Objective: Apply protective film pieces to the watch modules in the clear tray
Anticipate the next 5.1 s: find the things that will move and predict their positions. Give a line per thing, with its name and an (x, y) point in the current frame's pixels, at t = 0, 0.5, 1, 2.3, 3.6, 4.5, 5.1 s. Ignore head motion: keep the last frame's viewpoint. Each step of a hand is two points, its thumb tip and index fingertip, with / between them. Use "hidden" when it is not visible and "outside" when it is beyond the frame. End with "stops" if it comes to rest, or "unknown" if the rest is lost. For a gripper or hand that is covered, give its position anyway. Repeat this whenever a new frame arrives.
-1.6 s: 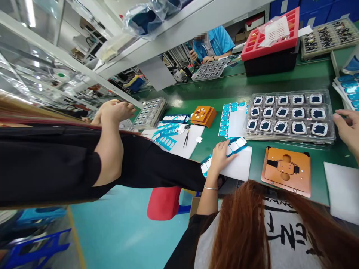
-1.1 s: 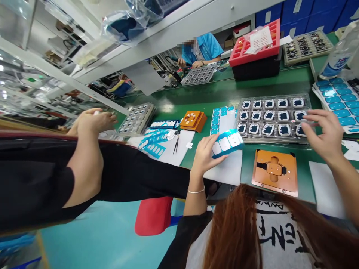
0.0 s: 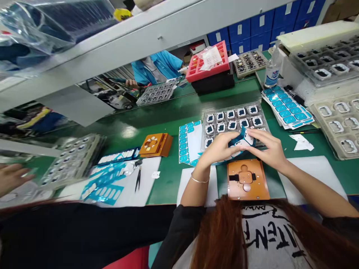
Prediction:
blue film strip with white pieces: (231, 148) (230, 150) (228, 152) (227, 160) hidden (181, 172) (181, 172)
white watch module: (262, 134) (262, 134) (262, 134) (262, 134) (262, 134) (262, 136) (249, 165)
white film piece: (249, 137) (250, 133) (247, 136) (241, 149) hidden hidden hidden
left hand: (248, 147)/(243, 144) (244, 146)/(242, 139) (242, 144)/(242, 132) (242, 151)/(247, 148) unknown
right hand: (246, 146)/(244, 133) (251, 137)/(250, 129) (250, 140)/(251, 131) (243, 151)/(244, 138) (247, 173)/(242, 171) (263, 141)/(261, 138) (244, 165)/(246, 159)

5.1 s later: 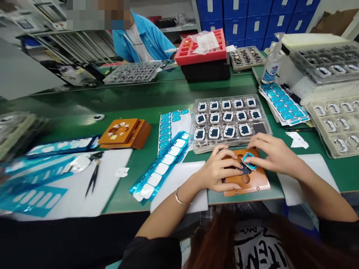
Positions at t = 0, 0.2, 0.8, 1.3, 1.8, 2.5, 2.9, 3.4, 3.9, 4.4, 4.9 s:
white watch module: (250, 161) (250, 160) (242, 164) (244, 167) (246, 170) (239, 166) (240, 166) (241, 165) (236, 180) (241, 175) (245, 172)
left hand: (241, 189)/(243, 176) (240, 187)/(242, 175) (217, 151)/(216, 154) (188, 138)/(171, 136) (181, 133)/(173, 131) (228, 168)/(229, 163) (227, 165)/(229, 163) (226, 163)/(228, 161) (191, 142)/(199, 147) (193, 142)/(198, 147) (207, 153)/(212, 153)
right hand: (244, 160)/(246, 153) (248, 166)/(251, 159) (246, 166)/(242, 160) unknown

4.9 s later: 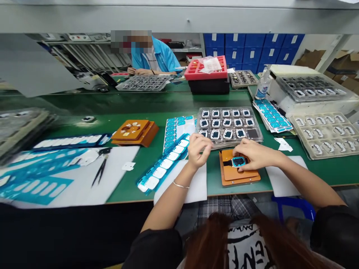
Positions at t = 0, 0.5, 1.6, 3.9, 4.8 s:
white watch module: (239, 161) (229, 154) (232, 162) (199, 129) (203, 130)
white film piece: hidden (229, 153) (232, 162) (258, 159) (258, 159)
left hand: (210, 145)/(212, 148) (236, 170)/(231, 143) (235, 178)/(232, 154) (200, 136)/(196, 124) (205, 131)/(201, 132)
right hand: (240, 170)/(237, 158) (234, 153)/(230, 152) (231, 157)/(234, 158) (256, 143)/(258, 144) unknown

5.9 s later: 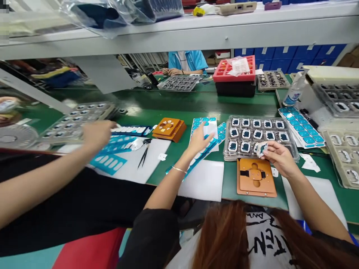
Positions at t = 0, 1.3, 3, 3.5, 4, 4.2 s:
blue film strip with white pieces: (197, 153) (197, 158) (254, 138) stops
white watch module: (261, 149) (269, 148) (286, 135) (281, 136) stops
left hand: (220, 138)/(209, 125) (199, 159)/(194, 148) (213, 136)/(207, 126) unknown
right hand: (262, 151)/(262, 146) (269, 149)/(271, 144) (286, 137)/(288, 134) (282, 137)/(284, 135) (279, 138)/(283, 134) (278, 138)/(282, 135)

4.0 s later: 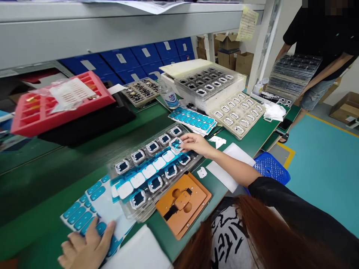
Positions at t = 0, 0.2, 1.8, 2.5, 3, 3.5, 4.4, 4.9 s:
white watch module: (176, 146) (176, 146) (174, 148) (175, 150) (177, 149) (174, 155) (174, 152) (173, 155)
white sheets with blue stickers: (98, 213) (98, 213) (98, 213) (98, 213) (98, 213) (110, 208) (111, 204) (108, 210)
right hand: (177, 147)/(178, 141) (177, 148)/(178, 142) (175, 151)/(176, 144) (175, 152)/(176, 146) (173, 155)/(180, 145) (172, 159)/(177, 148) stops

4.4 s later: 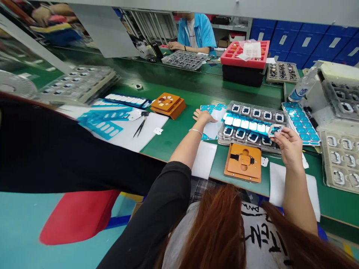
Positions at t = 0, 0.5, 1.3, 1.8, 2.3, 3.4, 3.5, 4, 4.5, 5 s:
white watch module: (275, 131) (273, 132) (273, 134) (273, 133) (271, 133) (272, 133) (271, 133) (243, 141) (191, 125) (204, 99)
left hand: (219, 123)/(207, 115) (211, 121)/(198, 115) (212, 108)/(207, 105) (218, 113)/(214, 108) (210, 126)/(203, 124) (211, 122)/(207, 104) (211, 128)/(209, 112) (241, 144)/(245, 130) (193, 125)/(192, 121) (202, 128)/(201, 125)
right hand: (274, 133)/(279, 129) (273, 134)/(278, 130) (273, 140)/(277, 132) (271, 137)/(278, 132) (270, 137)/(275, 132) (271, 136)/(275, 132) (270, 136)/(275, 132) (244, 147)/(245, 142) (252, 143)/(252, 141) (253, 143)/(251, 143)

